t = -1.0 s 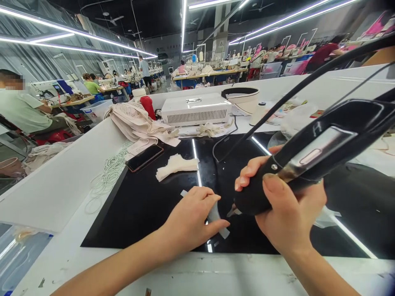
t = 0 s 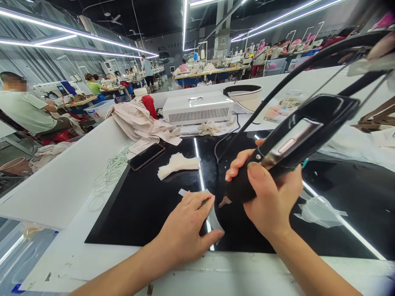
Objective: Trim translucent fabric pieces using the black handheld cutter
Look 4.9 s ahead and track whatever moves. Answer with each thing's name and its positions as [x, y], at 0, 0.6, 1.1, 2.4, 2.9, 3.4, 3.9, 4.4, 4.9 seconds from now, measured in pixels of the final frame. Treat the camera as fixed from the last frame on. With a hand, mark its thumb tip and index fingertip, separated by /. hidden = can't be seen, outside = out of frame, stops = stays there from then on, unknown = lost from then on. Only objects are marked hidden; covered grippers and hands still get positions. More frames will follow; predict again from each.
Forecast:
black handheld cutter: [289, 144] [290, 146] [293, 150] [324, 176] [344, 161] [346, 160] [319, 153] [325, 168] [323, 173]
translucent curved fabric piece: [213, 217] [218, 220] [217, 219] [216, 219] [222, 212] [227, 229] [223, 223] [227, 231] [227, 226]
left hand: [220, 235]/[216, 201] [228, 241]/[224, 204] [227, 240]/[225, 206] [228, 240]/[224, 203] [210, 222]/[216, 216] [223, 230]/[228, 228] [219, 220]/[224, 214] [222, 238]/[231, 223] [218, 232]/[228, 219]
right hand: [245, 162]/[258, 155] [245, 161]/[258, 153] [248, 166]/[261, 152] [267, 188]/[276, 164] [279, 177]/[292, 158] [282, 177]/[291, 159] [264, 172]/[276, 156] [268, 184]/[281, 160] [274, 191]/[284, 164]

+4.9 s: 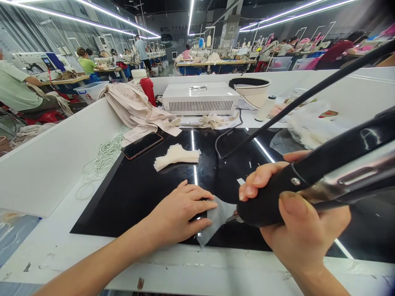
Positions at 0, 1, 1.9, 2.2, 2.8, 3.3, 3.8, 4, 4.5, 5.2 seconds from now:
black handheld cutter: [330, 173] [332, 175] [339, 183] [384, 172] [369, 163] [379, 160] outside outside outside [380, 135]
translucent curved fabric piece: [217, 217] [216, 217] [217, 215] [222, 214] [221, 216] [223, 214] [224, 214] [224, 214] [219, 215] [212, 214]
left hand: [208, 222]/[219, 211] [214, 252]/[226, 226] [214, 251]/[224, 227] [223, 249]/[226, 219] [222, 244]/[230, 219] [221, 243]/[230, 220] [221, 240]/[227, 217] [232, 233]/[236, 211] [235, 230]/[240, 206] [206, 202]/[208, 199]
right hand: [276, 187]/[287, 161] [272, 192]/[283, 164] [279, 198]/[287, 168] [308, 175]/[322, 155] [287, 178]/[299, 160] [293, 170]/[304, 160] [305, 168]/[324, 157] [308, 167]/[326, 156] [302, 169]/[315, 162] [310, 170]/[369, 148]

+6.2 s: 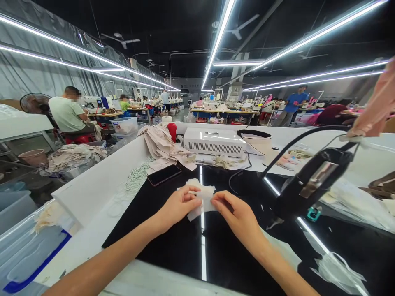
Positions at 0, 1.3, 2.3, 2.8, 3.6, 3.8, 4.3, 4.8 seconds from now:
left hand: [205, 201]/[201, 193] [192, 182]/[193, 183] [260, 269]/[270, 272] [280, 284]/[280, 288] [269, 275]/[276, 284] [268, 275]/[276, 284] [269, 273]/[275, 282] [269, 273]/[273, 284]
right hand: [213, 198]/[213, 206] [229, 237]/[225, 243] [292, 271]/[277, 273] [290, 269]/[272, 273] [291, 275]/[281, 282] [290, 276]/[282, 284] stops

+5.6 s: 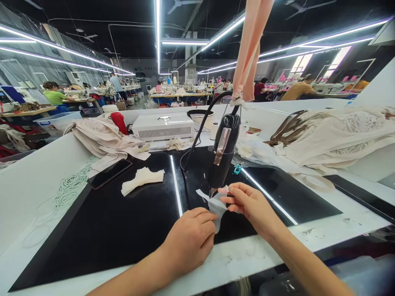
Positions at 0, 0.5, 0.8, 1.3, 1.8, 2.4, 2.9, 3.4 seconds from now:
translucent curved fabric piece: [216, 203] [219, 206] [221, 208] [226, 213] [149, 229] [165, 215] stops
small translucent fabric patch: hidden hidden hidden hidden hidden hidden [245, 201] [265, 201]
left hand: [211, 230]/[215, 241] [215, 233]/[221, 240] [220, 237]/[222, 241] outside outside [175, 242]/[177, 224] [182, 241]/[184, 225] [209, 241]/[215, 232]
right hand: [223, 186]/[227, 193] [218, 155]/[217, 157] [232, 144]/[232, 149] [234, 195]/[234, 201] [149, 212]/[139, 206] [240, 209]/[235, 208] [247, 195]/[244, 189] [278, 197]/[271, 195]

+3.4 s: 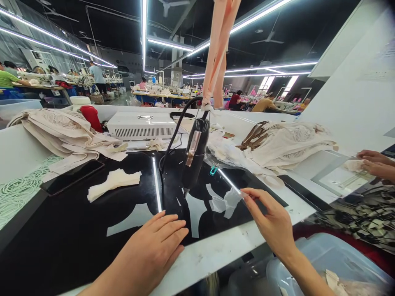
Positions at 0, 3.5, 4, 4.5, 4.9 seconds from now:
small translucent fabric patch: [233, 199] [163, 263] [157, 261] [157, 245] [152, 218]
left hand: [182, 243]/[189, 233] [162, 282]/[157, 285] [150, 246]/[156, 240] [161, 239]/[155, 246] [152, 211]/[145, 213]
right hand: [244, 195]/[239, 194] [170, 251]/[172, 259] [157, 243]/[165, 255] [156, 226]/[163, 241] [159, 214]/[163, 224]

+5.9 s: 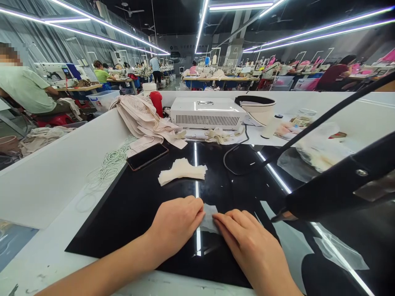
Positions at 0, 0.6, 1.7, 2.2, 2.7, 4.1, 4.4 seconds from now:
black handheld cutter: [352, 181] [352, 181] [352, 181] [352, 181] hidden [302, 164] [300, 161]
translucent curved fabric piece: [209, 225] [210, 226] [216, 224] [219, 226] [234, 246] [233, 240] [232, 240]
left hand: [198, 210]/[196, 216] [197, 212]/[195, 218] [217, 225]/[214, 220] [216, 224]/[214, 221] [229, 250]/[225, 242] [230, 249]/[221, 236] [230, 249]/[221, 237]
right hand: [220, 221]/[214, 218] [221, 219]/[214, 217] [222, 218]/[214, 217] [234, 227]/[222, 221] unknown

